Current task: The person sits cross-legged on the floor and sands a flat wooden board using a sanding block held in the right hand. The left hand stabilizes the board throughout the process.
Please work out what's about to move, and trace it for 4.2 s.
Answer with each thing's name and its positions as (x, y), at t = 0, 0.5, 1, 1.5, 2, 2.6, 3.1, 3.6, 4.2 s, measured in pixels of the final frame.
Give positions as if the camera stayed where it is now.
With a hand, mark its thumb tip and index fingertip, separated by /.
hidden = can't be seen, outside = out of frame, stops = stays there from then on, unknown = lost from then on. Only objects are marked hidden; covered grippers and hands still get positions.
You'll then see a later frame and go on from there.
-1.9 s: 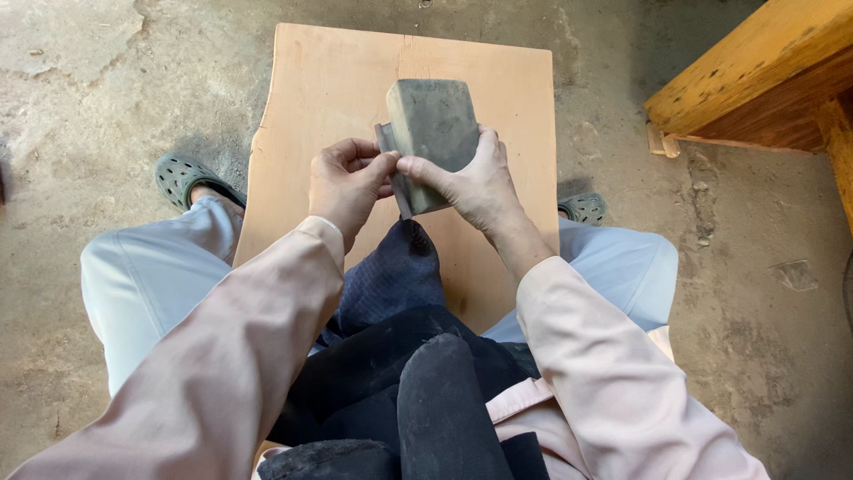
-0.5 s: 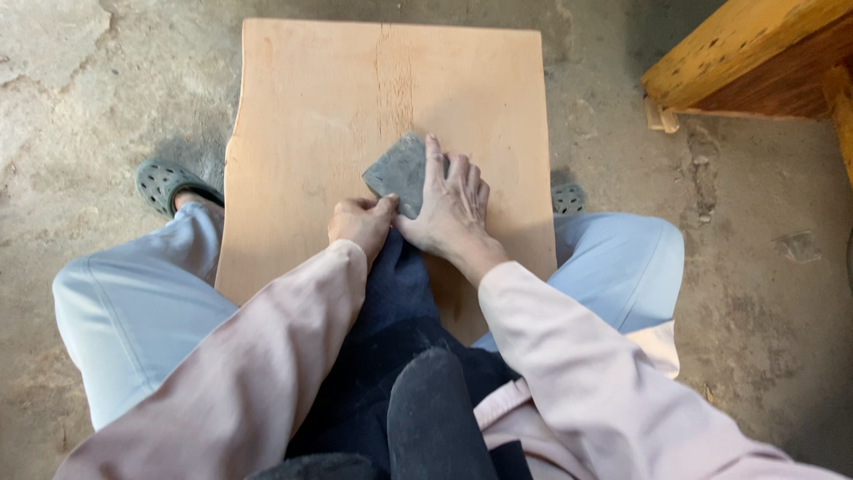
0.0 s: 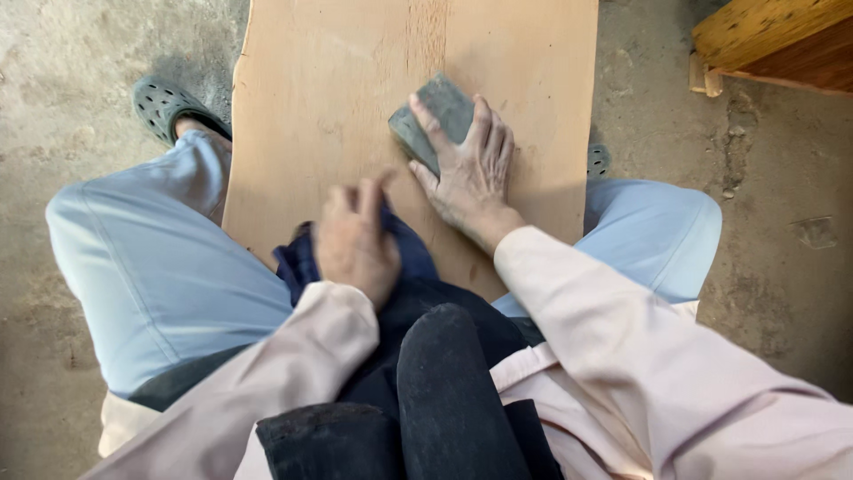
gray sanding block: (435, 123) outside (408, 73) (405, 118) outside outside (518, 41) (536, 129) (552, 32)
dark blue cloth: (357, 260) (361, 262) (366, 256) (364, 264) (354, 258) (351, 265) (372, 263) (377, 264) (363, 273)
left hand: (375, 237)/(384, 177) (345, 178)/(279, 127) (347, 174)/(298, 130) (349, 179)/(300, 135) (348, 177)/(301, 128) (349, 176)/(302, 126) (353, 177)/(305, 129) (363, 175)/(314, 124) (350, 179)/(302, 131)
right hand: (413, 168)/(415, 104) outside (405, 126)/(389, 72) (392, 159)/(380, 102) outside outside (480, 73)/(497, 19) (499, 163)/(518, 96) (519, 52)/outside

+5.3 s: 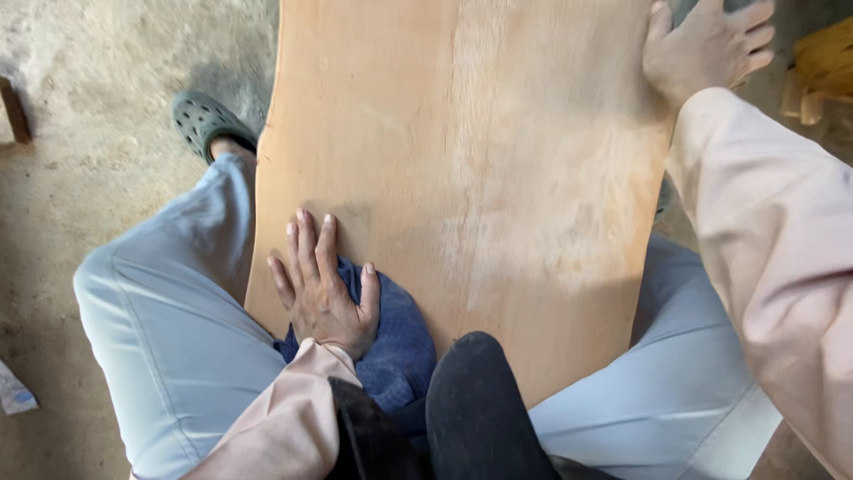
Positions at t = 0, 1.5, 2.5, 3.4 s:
gray sanding block: (693, 7) (554, 149) (510, 7) (430, 24)
left hand: (366, 268)/(322, 215) (374, 266)/(328, 217) (455, 373)/(447, 341) (343, 261)/(259, 237)
right hand: (655, 13)/outside (513, 174)/(543, 119) (479, 37)/outside (406, 66)/(415, 4)

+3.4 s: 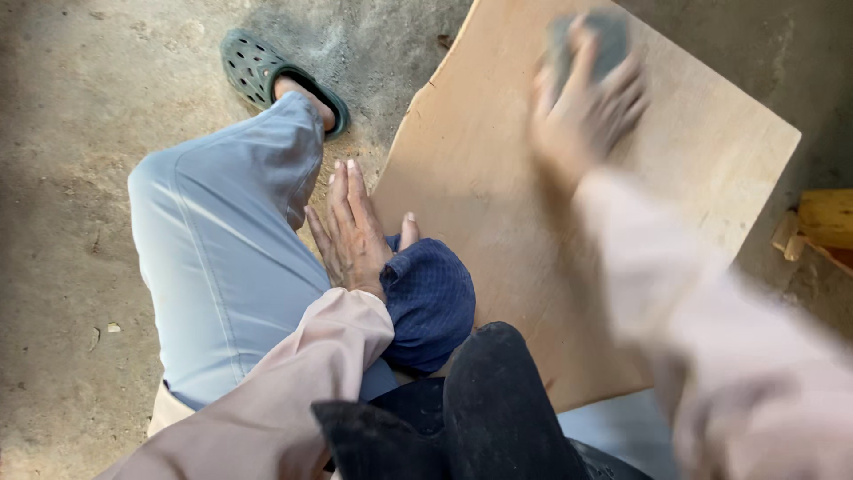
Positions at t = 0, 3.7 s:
right hand: (547, 77)/(586, 30) outside

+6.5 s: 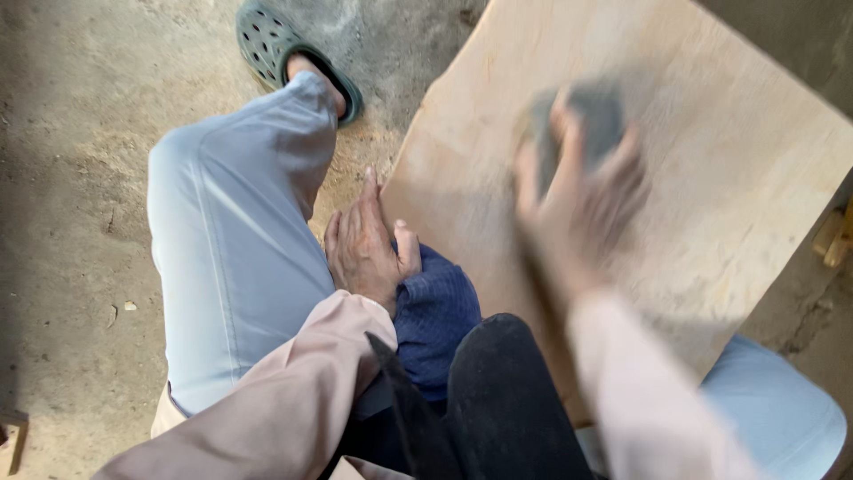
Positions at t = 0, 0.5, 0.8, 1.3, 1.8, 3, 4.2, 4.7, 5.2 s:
gray sanding block: (578, 129) (562, 206) (552, 250) (647, 125) hidden (746, 96) (682, 263) (660, 227) (791, 121)
left hand: (400, 229)/(366, 168) (398, 228)/(364, 168) (399, 228)/(365, 171) (397, 226)/(366, 167) (400, 227)/(371, 165) (394, 232)/(372, 170) (398, 228)/(378, 166) (472, 262)/(442, 187) (494, 287)/(491, 209)
right hand: (523, 154)/(559, 107) outside (511, 264)/(542, 220) (588, 147)/(632, 107) outside (715, 88)/(774, 82) (633, 251)/(695, 221) (606, 229)/(663, 197) (733, 128)/(813, 111)

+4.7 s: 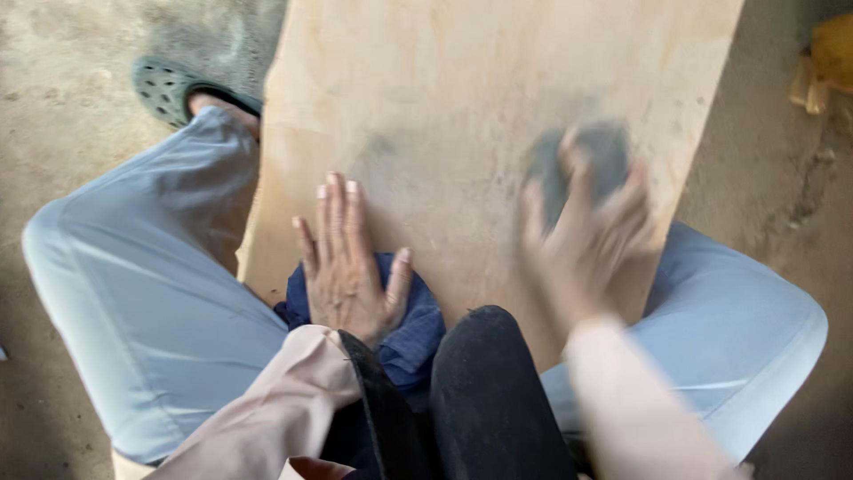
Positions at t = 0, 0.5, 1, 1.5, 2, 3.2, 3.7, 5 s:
gray sanding block: (580, 169) (696, 24) (698, 29) (633, 213) (676, 203) (752, 84) (799, 52) (752, 5)
dark blue cloth: (371, 320) (372, 324) (377, 327) (384, 320) (383, 322) (379, 329) (389, 312) (386, 327)
left hand: (399, 251)/(343, 185) (426, 269)/(394, 194) (424, 271)/(395, 196) (428, 269)/(401, 197) (426, 270)/(394, 200) (424, 274)/(395, 204) (434, 267)/(410, 191) (439, 270)/(409, 196)
right hand: (532, 185)/(572, 138) (640, 48)/(715, 6) (652, 16)/(722, 0) (587, 209)/(635, 174) (621, 207)/(674, 171) (699, 103)/(748, 79) (764, 53)/(819, 31) outside

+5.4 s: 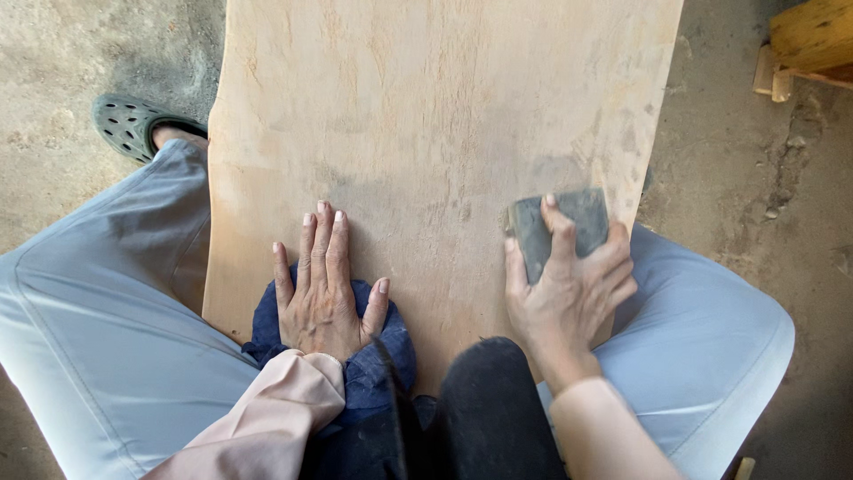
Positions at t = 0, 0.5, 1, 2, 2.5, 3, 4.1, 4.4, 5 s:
gray sanding block: (560, 232) (576, 110) outside (416, 245) (438, 60) outside outside (508, 121) (523, 85)
dark blue cloth: (339, 340) (340, 343) (343, 350) (338, 328) (357, 320) (350, 324) (352, 310) (360, 316) (356, 321)
left hand: (382, 280)/(335, 217) (387, 280)/(338, 219) (390, 282)/(335, 219) (338, 261)/(218, 223) (357, 251)/(247, 210) (355, 257)/(244, 210) (355, 253)/(255, 205) (356, 252)/(255, 205) (353, 256)/(252, 214)
right hand: (512, 232)/(549, 185) (530, 130)/(566, 85) outside (393, 272)/(392, 220) (405, 108)/(420, 57) outside (472, 3)/outside (462, 132)/(486, 72) (479, 112)/(503, 51)

